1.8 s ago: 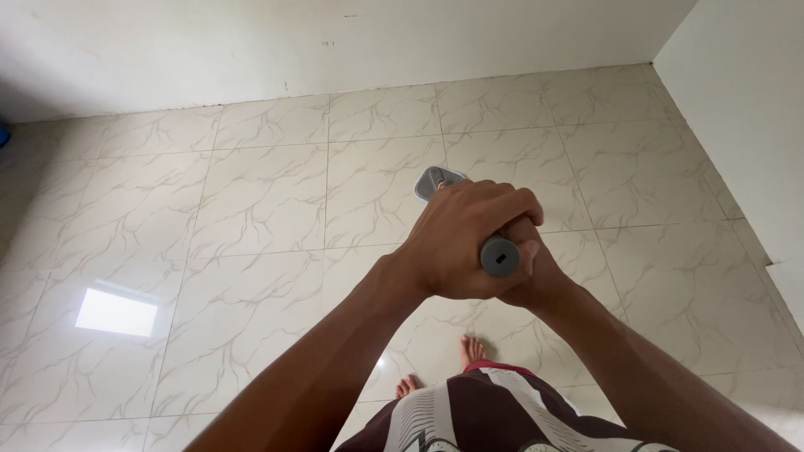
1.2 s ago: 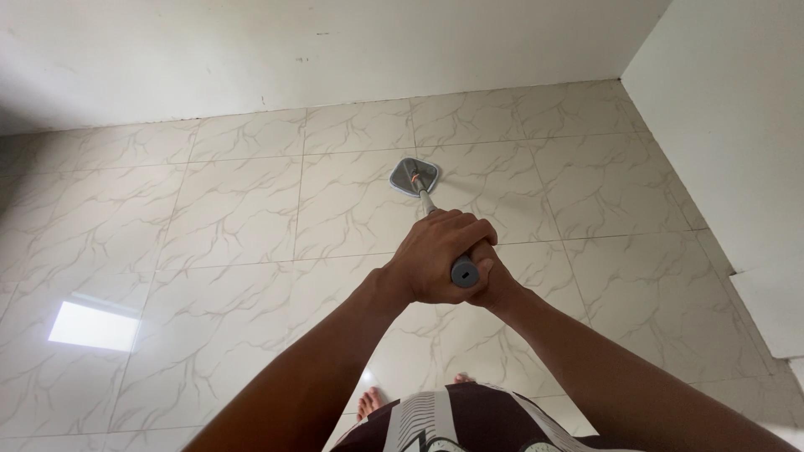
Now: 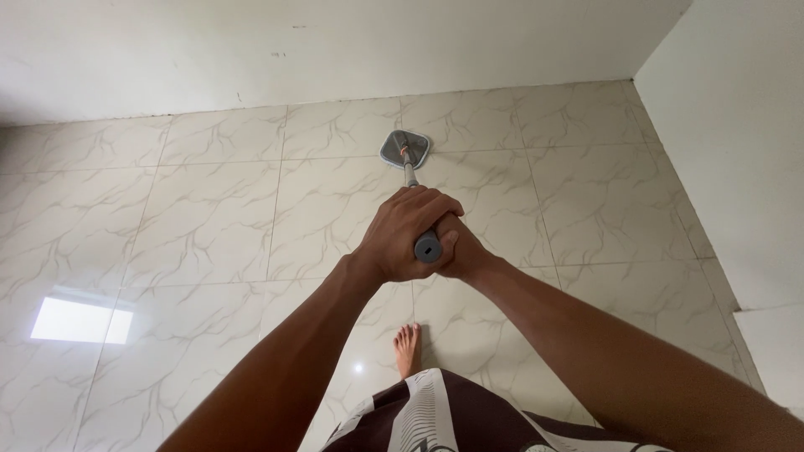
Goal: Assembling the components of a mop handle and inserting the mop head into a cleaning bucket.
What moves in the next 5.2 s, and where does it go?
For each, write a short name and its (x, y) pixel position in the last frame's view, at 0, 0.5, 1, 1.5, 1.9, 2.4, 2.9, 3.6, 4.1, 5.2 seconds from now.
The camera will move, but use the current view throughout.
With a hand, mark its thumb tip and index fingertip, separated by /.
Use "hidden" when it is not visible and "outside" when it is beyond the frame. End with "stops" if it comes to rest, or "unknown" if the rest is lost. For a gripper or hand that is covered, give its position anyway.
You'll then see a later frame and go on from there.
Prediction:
mop with grey square head and long handle: (412, 186) (400, 140) (458, 226) (602, 445) (565, 382) (610, 410) (651, 410) (504, 201) (490, 178) (649, 449)
left hand: (449, 237)/(454, 218) (432, 179)/(438, 163) (509, 282)/(512, 259) outside outside outside outside/(770, 451) (562, 255)/(559, 234) (547, 229)/(542, 210) outside
right hand: (412, 243)/(408, 230) (399, 198)/(395, 174) (457, 260)/(456, 259) outside/(550, 423) (534, 400)/(532, 382) (563, 418)/(562, 390) (582, 414)/(588, 402) (497, 261)/(503, 262) (491, 238)/(498, 241) (598, 441)/(608, 443)

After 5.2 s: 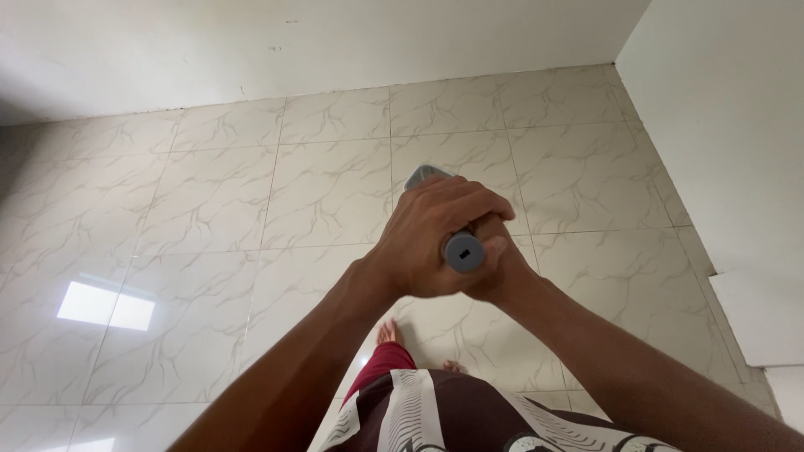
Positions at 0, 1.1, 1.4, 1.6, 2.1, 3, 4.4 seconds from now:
mop with grey square head and long handle: (442, 212) (449, 286) (472, 182) (487, 123) (512, 81) (577, 243) (547, 91)
left hand: (501, 246)/(502, 219) (520, 367)/(522, 328) (523, 228)/(523, 208) (532, 149)/(531, 135) (554, 100)/(555, 86) (688, 287)/(670, 263) (597, 115)/(600, 102)
right hand: (442, 249)/(447, 248) (444, 321)/(451, 293) (470, 238)/(476, 214) (489, 184)/(496, 180) (511, 150)/(519, 147) (552, 275)/(559, 258) (550, 154)/(556, 152)

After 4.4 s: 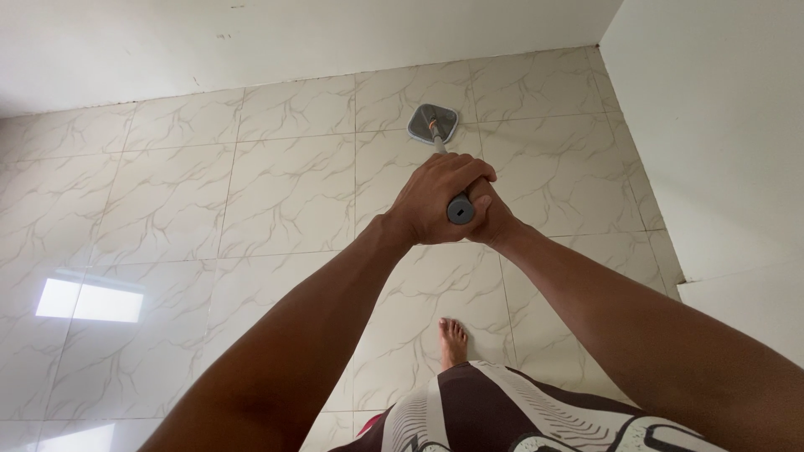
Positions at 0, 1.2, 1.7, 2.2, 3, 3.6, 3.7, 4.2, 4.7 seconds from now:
mop with grey square head and long handle: (442, 153) (421, 407) (491, 195) (535, 166) (692, 425) (607, 197) (610, 169) (644, 147) (762, 306)
left hand: (483, 201)/(489, 181) outside (531, 250)/(534, 229) (601, 219)/(594, 199) outside (695, 267)/(691, 246) (693, 226)/(689, 205) (718, 204)/(718, 187) outside
right hand: (460, 215)/(465, 213) (411, 397)/(420, 397) (470, 247)/(469, 233) (525, 225)/(528, 220) (635, 421)/(645, 404) (589, 254)/(602, 252) (596, 234)/(608, 231) (641, 227)/(657, 221) (718, 329)/(729, 309)

